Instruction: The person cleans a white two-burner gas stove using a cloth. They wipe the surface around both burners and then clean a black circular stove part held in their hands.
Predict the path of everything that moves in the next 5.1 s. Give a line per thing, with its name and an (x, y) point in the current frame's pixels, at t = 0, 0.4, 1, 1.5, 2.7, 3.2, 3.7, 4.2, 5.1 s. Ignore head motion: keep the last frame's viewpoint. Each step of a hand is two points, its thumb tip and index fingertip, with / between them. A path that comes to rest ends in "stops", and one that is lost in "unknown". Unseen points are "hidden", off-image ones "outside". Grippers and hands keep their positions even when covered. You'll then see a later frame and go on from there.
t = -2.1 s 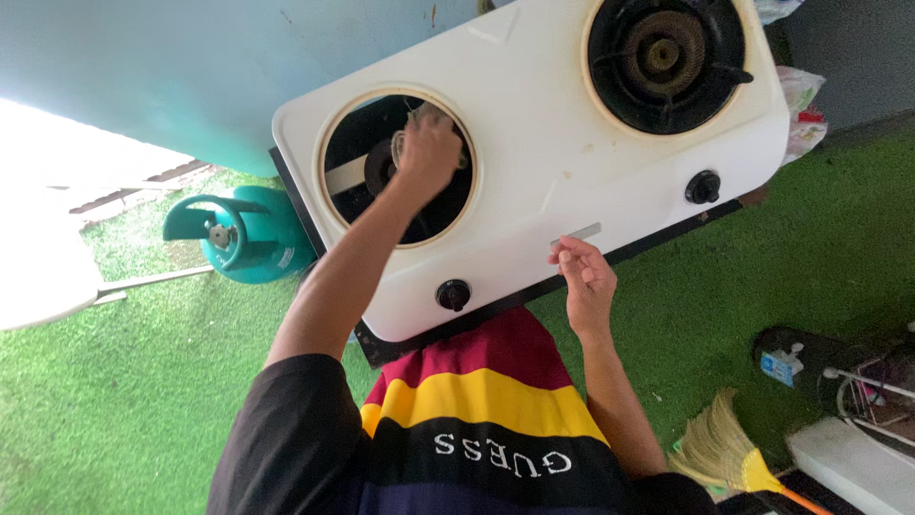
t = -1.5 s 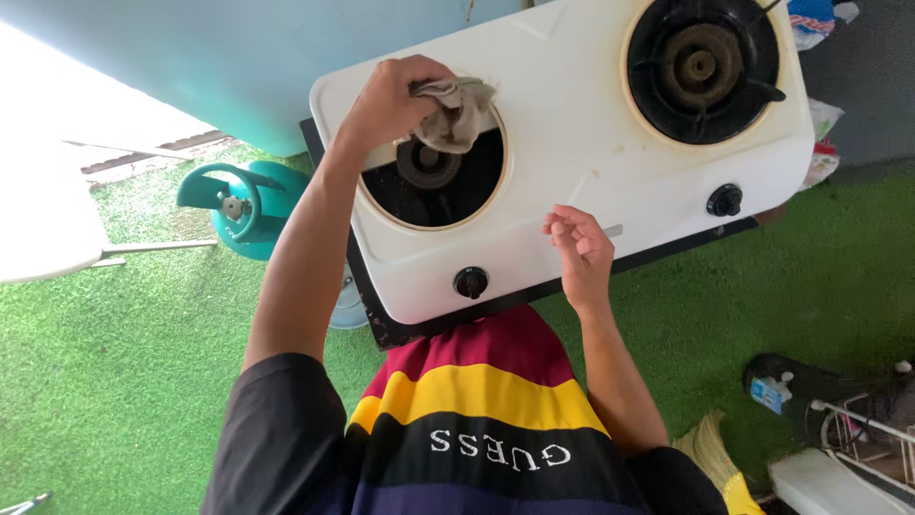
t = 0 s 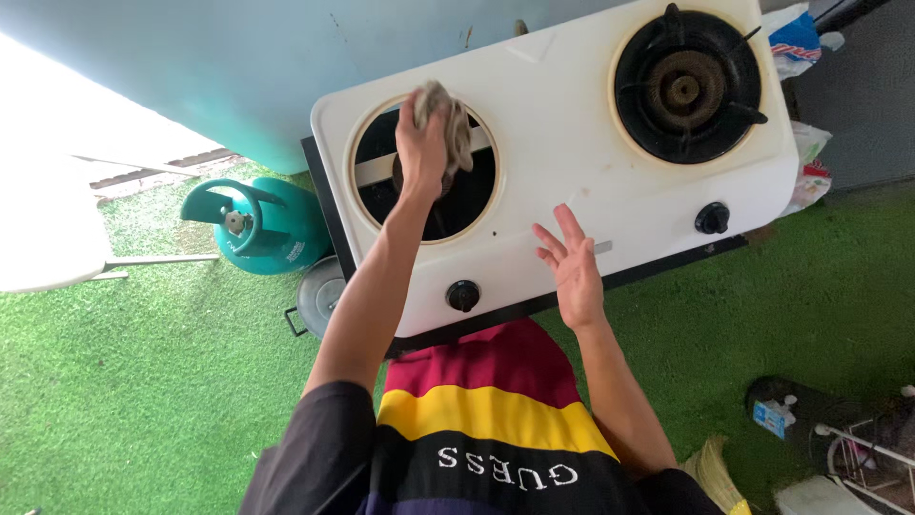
grey-beige cloth: (446, 124) (474, 130) (619, 319) (417, 155) (373, 135) (391, 205) (380, 158) (441, 124) (388, 124)
left hand: (441, 111)/(424, 92) (474, 124)/(456, 101) (610, 340)/(621, 298) (421, 196)/(419, 152) (360, 126)/(362, 97) (384, 188)/(388, 173) (385, 158)/(392, 144) (428, 130)/(446, 123) (382, 112)/(377, 98)
right hand: (593, 239)/(564, 205) (657, 226)/(623, 207) (707, 188)/(672, 178) (673, 201)/(657, 189) (596, 234)/(587, 217) (592, 244)/(584, 227) (604, 250)/(593, 236) (622, 259)/(607, 249) (631, 233)/(613, 225)

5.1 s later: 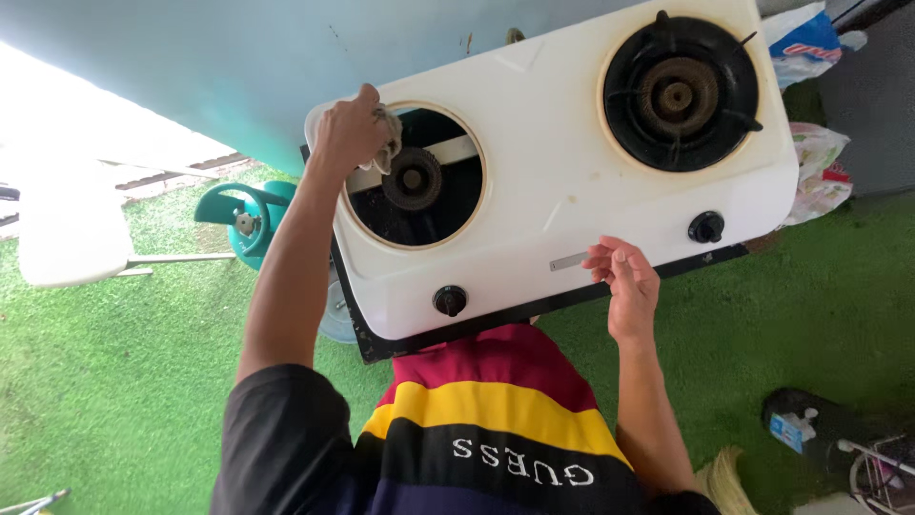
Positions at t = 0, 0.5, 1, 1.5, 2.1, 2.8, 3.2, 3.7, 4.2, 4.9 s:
grey-beige cloth: (383, 139) (392, 150) (384, 138) (376, 125) (383, 204) (452, 138) (417, 142) (490, 319) (546, 407) outside
left hand: (376, 128)/(372, 114) (381, 147)/(386, 126) (445, 137)/(431, 144) (362, 124)/(361, 115) (371, 193)/(369, 193) (465, 170)/(467, 169) (380, 166)/(395, 126) (478, 334)/(486, 299) (530, 461)/(549, 405) outside/(600, 501)
right hand: (617, 251)/(600, 242) (601, 247)/(583, 239) (602, 261)/(586, 253) (602, 259)/(585, 250) (598, 252)/(581, 243) (626, 255)/(609, 245) (595, 240)/(577, 231) (507, 307)/(500, 272) (579, 404)/(566, 364) (629, 510)/(620, 479)

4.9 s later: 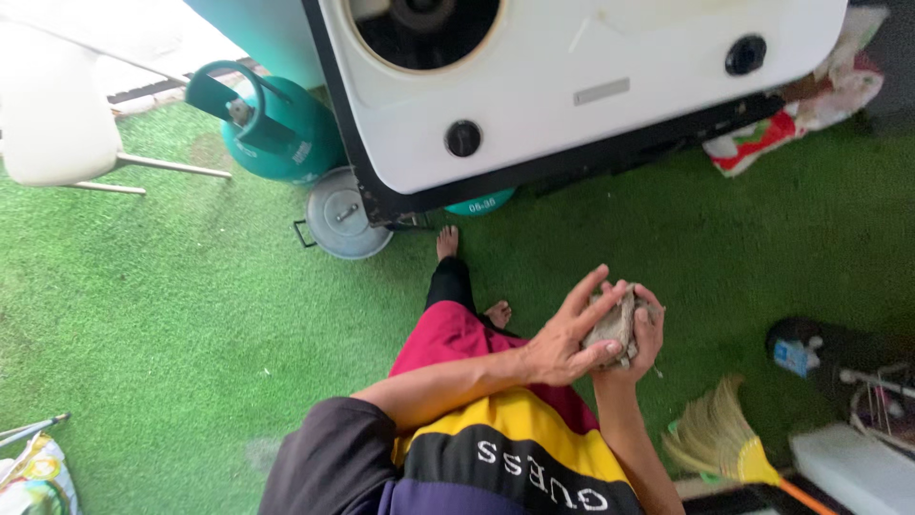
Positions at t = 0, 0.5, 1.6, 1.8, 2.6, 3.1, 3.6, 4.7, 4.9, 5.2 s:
grey-beige cloth: (618, 325) (551, 288) (559, 301) (605, 323) (630, 285) (694, 194) (695, 158) (744, 37) (740, 35) (768, 0)
left hand: (614, 347)/(620, 286) (550, 339)/(566, 266) (556, 330)/(580, 280) (604, 350)/(625, 302) (643, 289)/(632, 254) (705, 198)/(698, 161) (714, 127)/(700, 126) (754, 3)/outside (741, 10)/outside (770, 4)/outside
right hand: (647, 314)/(639, 289) (598, 296)/(591, 228) (622, 331)/(616, 284) (668, 357)/(659, 308) (717, 285)/(699, 253) (752, 191)/(746, 177) (797, 79)/(797, 69) outside outside outside

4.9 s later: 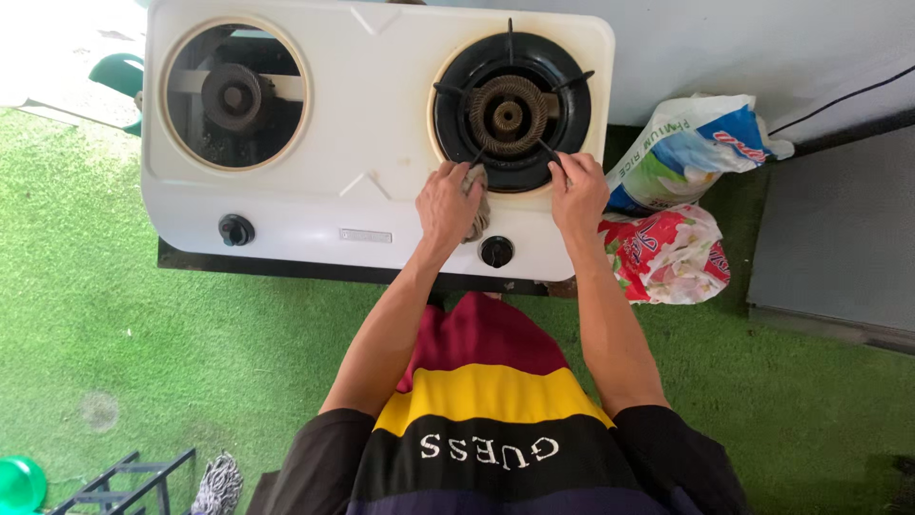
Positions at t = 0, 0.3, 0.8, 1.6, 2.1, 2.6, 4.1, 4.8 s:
grey-beige cloth: (476, 205) (477, 187) (414, 254) (391, 417) (449, 327) (468, 290) (528, 333) (493, 143)
black ring-shaped burner grate: (510, 112) (530, 96) (499, 145) (446, 375) (491, 277) (498, 267) hidden hidden
left hand: (477, 183)/(466, 165) (480, 191)/(470, 169) (417, 253)/(410, 232) (398, 413)/(400, 399) (453, 312)/(452, 299) (474, 270)/(466, 265) (539, 356)/(529, 314) (479, 169)/(505, 131)
right hand: (552, 164)/(558, 154) (570, 168)/(576, 158) (530, 240)/(535, 229) (459, 428)/(465, 422) (507, 319)/(512, 313) (522, 271)/(524, 270) (555, 317)/(538, 281) (618, 257)/(621, 232)

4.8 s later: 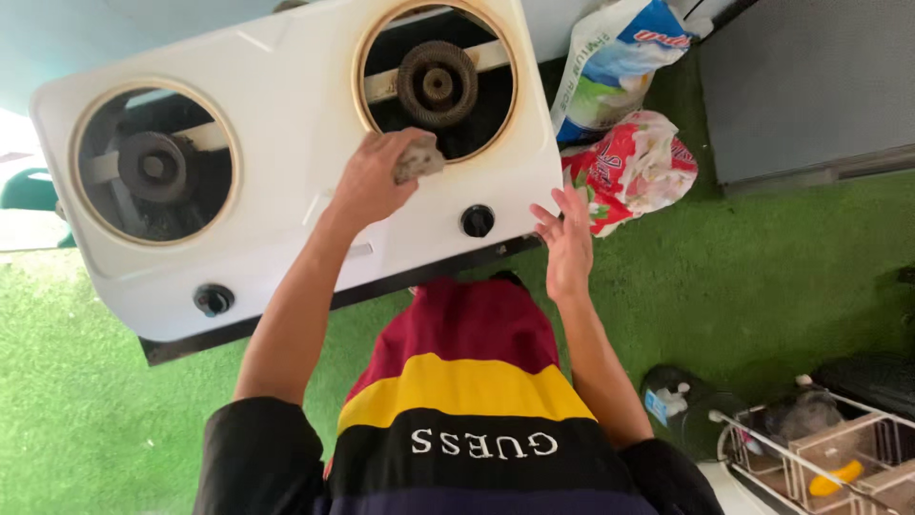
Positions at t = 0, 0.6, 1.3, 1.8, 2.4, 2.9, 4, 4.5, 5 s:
grey-beige cloth: (417, 160) (482, 154) (467, 153) (494, 120) (480, 150) (504, 69) (494, 124) (459, 53) (481, 71)
left hand: (414, 189)/(424, 145) (478, 183)/(487, 141) (471, 165)/(472, 132) (494, 141)/(492, 112) (479, 172)/(486, 140) (516, 69)/(504, 69) (501, 136)/(505, 118) (472, 66)/(470, 50) (480, 76)/(492, 58)
right hand: (573, 221)/(567, 195) (571, 167)/(571, 145) (596, 156)/(599, 136) (591, 152)/(595, 131) (583, 153)/(591, 131) (591, 166)/(605, 143) (582, 145)/(593, 121) (585, 145)/(600, 119) (571, 138)/(589, 110)

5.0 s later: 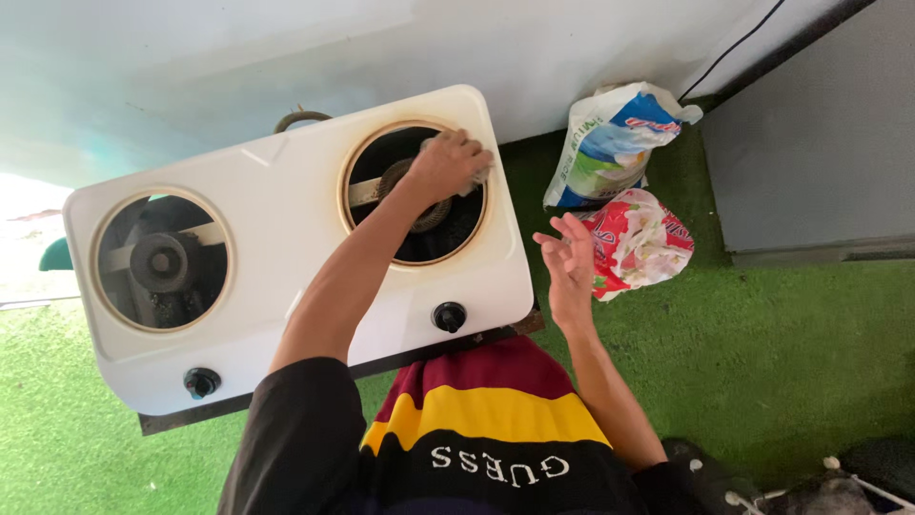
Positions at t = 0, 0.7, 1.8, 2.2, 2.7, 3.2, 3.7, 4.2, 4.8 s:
grey-beige cloth: (466, 167) (425, 128) (404, 122) (315, 173) (314, 202) (343, 189) (327, 233) (407, 274) (467, 158)
left hand: (464, 172)/(476, 156) (437, 146)/(427, 122) (413, 121)/(413, 109) (337, 176)/(333, 157) (337, 205)/(333, 187) (338, 209)/(344, 183) (349, 242)/(335, 238) (426, 279)/(425, 265) (477, 174)/(471, 159)
right hand: (547, 245)/(566, 216) (536, 238)/(551, 208) (555, 248)/(574, 218) (521, 250)/(538, 216) (502, 272)/(521, 236) (489, 278)/(507, 242) (498, 277)/(517, 243) (517, 279)/(537, 244) (552, 264)/(573, 231)

